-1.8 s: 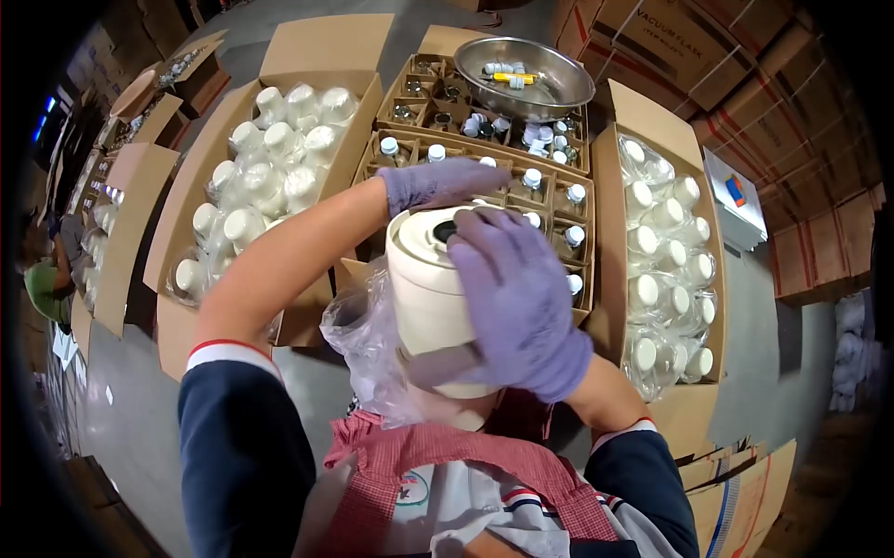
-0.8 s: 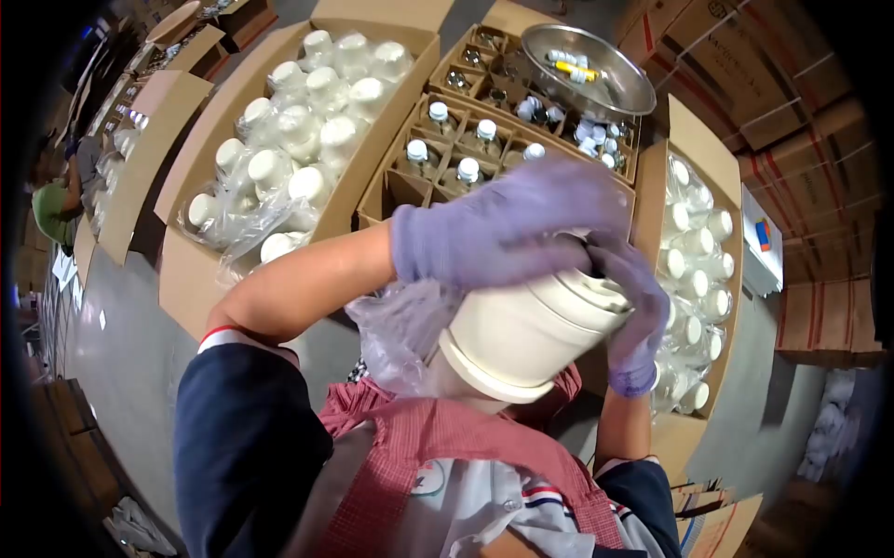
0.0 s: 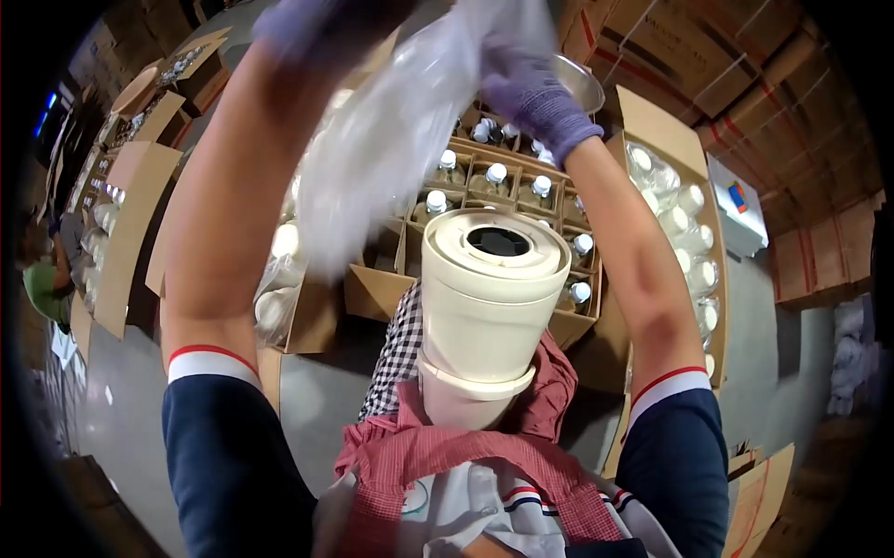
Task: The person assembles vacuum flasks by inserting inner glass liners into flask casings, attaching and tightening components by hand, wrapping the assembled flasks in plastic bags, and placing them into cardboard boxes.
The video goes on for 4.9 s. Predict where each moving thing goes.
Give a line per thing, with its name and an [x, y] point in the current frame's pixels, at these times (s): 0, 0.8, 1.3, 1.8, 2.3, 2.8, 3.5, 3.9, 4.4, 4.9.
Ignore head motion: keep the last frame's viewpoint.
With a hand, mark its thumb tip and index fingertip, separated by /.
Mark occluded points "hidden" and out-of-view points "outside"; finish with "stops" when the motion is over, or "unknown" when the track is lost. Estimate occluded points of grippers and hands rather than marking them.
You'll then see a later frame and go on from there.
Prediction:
cream vacuum flask: [482, 321] [482, 321] [381, 330] [236, 295] [226, 295] stops
clear plastic bag: [391, 133] [462, 245] [368, 275] [240, 308] [226, 299] stops
cream vacuum flask casing: [194, 282] [194, 282] [194, 282] [187, 282] [180, 282] [161, 273] [504, 460] [508, 444] [486, 353] [535, 281]
clear plastic bag: [193, 293] [193, 293] [193, 293] [183, 288] [173, 284] [188, 282] [496, 461] [480, 226] [405, 328] [405, 328]
cream flask base cap with black plug: hidden hidden hidden hidden hidden hidden hidden [547, 373] [491, 250] [555, 217]
left hand: outside [339, 325]/[359, 306] [319, 337]/[365, 306] [162, 327]/[140, 297] [200, 260]/[202, 254] [196, 263]/[193, 259] [426, 331]/[427, 258] [311, 72]/[330, 65] [421, 259]/[442, 197] [538, 273]/[566, 190]
right hand: [473, 71]/[465, 62] [583, 348]/[568, 313] [440, 408]/[442, 347] [256, 304]/[257, 282] [418, 214]/[423, 201] [524, 309]/[528, 294] [571, 426]/[598, 365] [595, 370]/[592, 317] [556, 257]/[519, 241] [627, 227]/[576, 200]

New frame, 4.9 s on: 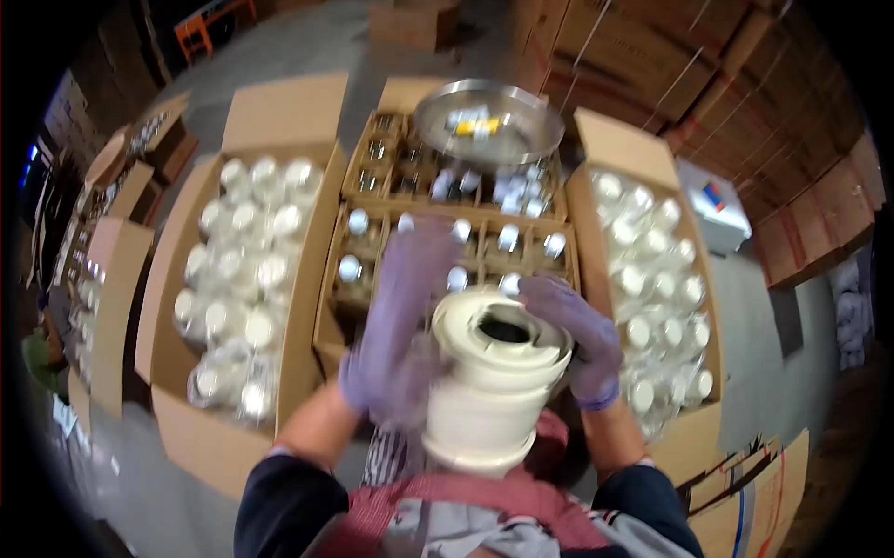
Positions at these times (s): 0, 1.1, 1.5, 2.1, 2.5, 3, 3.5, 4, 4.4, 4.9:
cream vacuum flask casing: [486, 398] [411, 468] [448, 457] [469, 426] stops
cream flask base cap with black plug: [500, 332] [437, 321] [445, 311] [457, 296] [459, 267] [456, 233] [473, 380] [445, 461] [499, 412] [473, 436]
silvered glass liner: [352, 273] [358, 279] [474, 357] [491, 368] [473, 376] [473, 376] hidden hidden hidden hidden
left hand: [483, 403]/[506, 308] [420, 293]/[402, 240] [473, 329]/[473, 205] [485, 385]/[497, 335] [440, 274]/[428, 259] [334, 286]/[359, 190] outside [523, 544]/[443, 380] [529, 496]/[587, 516] [542, 515]/[451, 257]
right hand: [582, 330]/[527, 296] [477, 245]/[455, 248] [516, 412]/[535, 327] [475, 275]/[474, 254] [479, 261]/[491, 241] [537, 232]/[512, 194] [601, 342]/[548, 224] unknown

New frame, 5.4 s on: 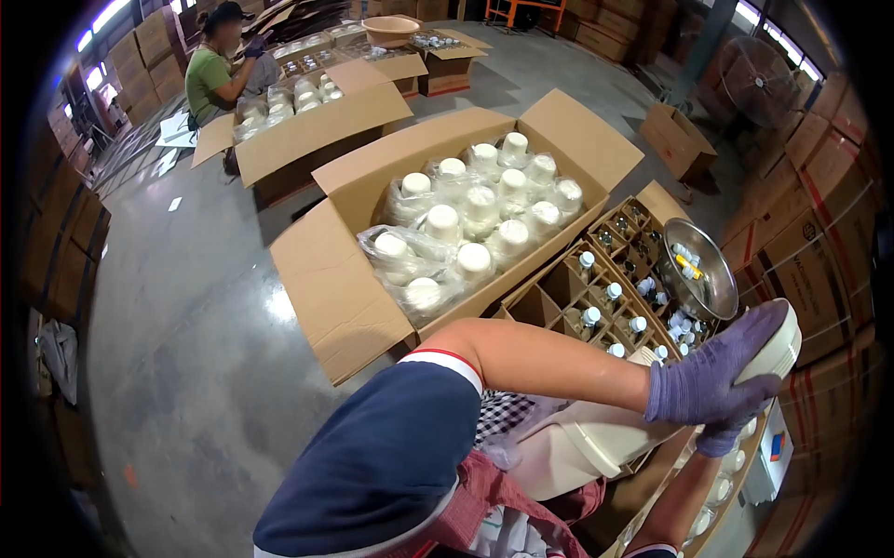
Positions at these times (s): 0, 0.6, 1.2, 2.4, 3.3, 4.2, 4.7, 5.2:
cream flask base cap with black plug: [768, 352] [748, 403] [694, 442] [733, 368] [721, 360] [708, 350] [695, 354] [704, 369]
left hand: [770, 391]/[773, 302] [774, 393]/[798, 319] [709, 482]/[747, 463] [740, 340]/[752, 345] [714, 351]/[728, 330] [681, 309]/[707, 314] [674, 298]/[705, 300] [701, 339]/[725, 326]
right hand: [745, 370]/[770, 347] [741, 369]/[770, 347] [733, 362]/[767, 340] [718, 366]/[778, 334] [697, 394]/[761, 341] [696, 378]/[747, 325] [695, 387]/[720, 337] [688, 404]/[730, 354]

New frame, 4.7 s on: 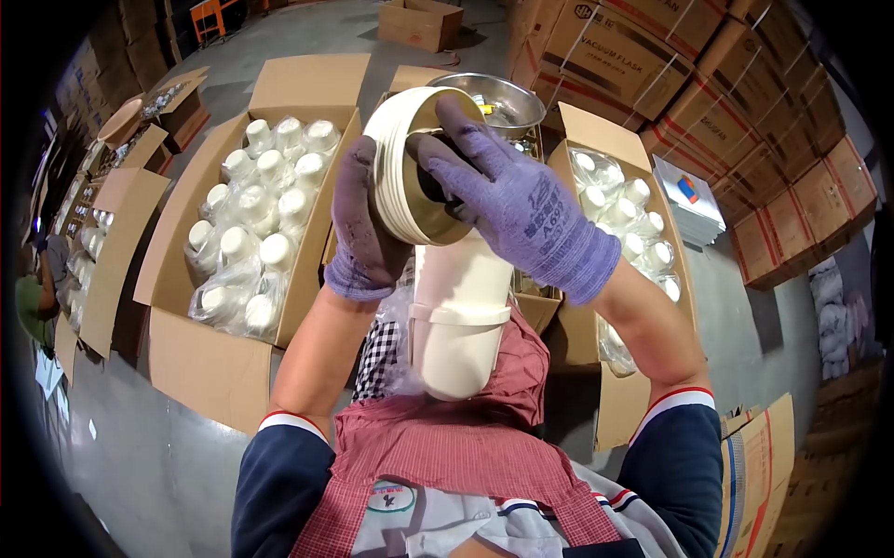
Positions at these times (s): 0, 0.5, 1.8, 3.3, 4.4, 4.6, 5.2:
cream flask base cap with black plug: [429, 166] [433, 170] [431, 172] [447, 188] [543, 176] [562, 216] [562, 164]
left hand: [347, 141]/[403, 115] [367, 150]/[420, 116] [413, 171]/[405, 146] [376, 194]/[443, 158] [447, 221]/[461, 149] [470, 264]/[529, 250] [515, 207]/[569, 154]
right hand: [471, 192]/[428, 130] [464, 213]/[449, 134] [472, 201]/[423, 164] [477, 237]/[482, 141] [556, 203]/[537, 159] [588, 209]/[552, 157] [574, 160]/[554, 127]

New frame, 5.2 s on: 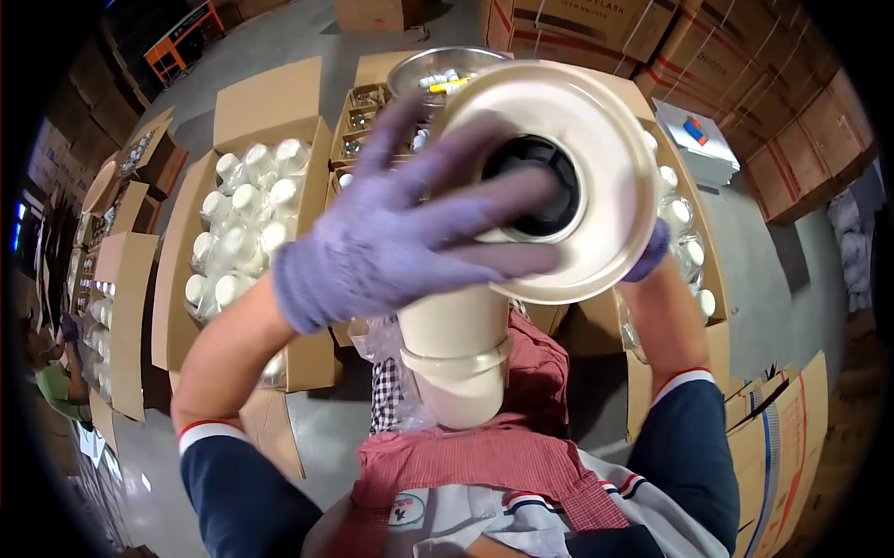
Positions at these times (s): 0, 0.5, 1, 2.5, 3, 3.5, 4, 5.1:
cream vacuum flask casing: [455, 352] [455, 352] [460, 340] [432, 327] [438, 321] [424, 332] [449, 407] [432, 362]
cream flask base cap with black plug: [538, 183] [444, 114] [462, 227] [424, 231] [434, 222] [410, 227] [443, 337] [432, 306]
left hand: [477, 263]/[539, 186] [428, 151]/[435, 100] [451, 274]/[465, 215] [377, 183]/[408, 177] [376, 166]/[418, 164] [391, 143]/[454, 176] [436, 351]/[455, 314] [443, 309]/[427, 286]
right hand: [556, 171]/[524, 119] [505, 149]/[480, 154] [487, 176]/[436, 189] [471, 253]/[430, 215] [471, 205]/[461, 193] [439, 277]/[432, 224] [518, 291]/[458, 292] [490, 248]/[444, 266]

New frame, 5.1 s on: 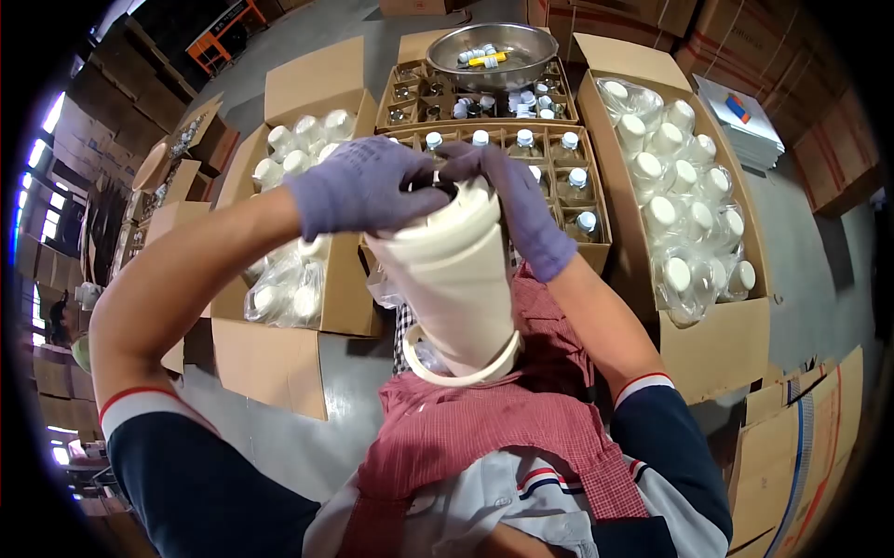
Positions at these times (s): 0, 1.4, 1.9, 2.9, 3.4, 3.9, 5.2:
cream vacuum flask casing: [454, 293] [462, 295] [461, 263] [457, 204] [463, 211] [472, 218] [447, 187]
cream flask base cap with black plug: [436, 202] [447, 220] [453, 176] [455, 147] [460, 153] [478, 156] [473, 155]
left hand: [442, 199]/[433, 187] [438, 223]/[428, 207] [447, 115]/[459, 139] [447, 99]/[456, 121] [460, 105]/[463, 130] [468, 110]/[472, 87] [532, 207]/[536, 162]
right hand: [486, 150]/[450, 172] [489, 132]/[455, 163] [427, 231]/[442, 158] [458, 185]/[455, 125] [470, 176]/[469, 144] [511, 131]/[492, 132] [438, 136]/[420, 147]

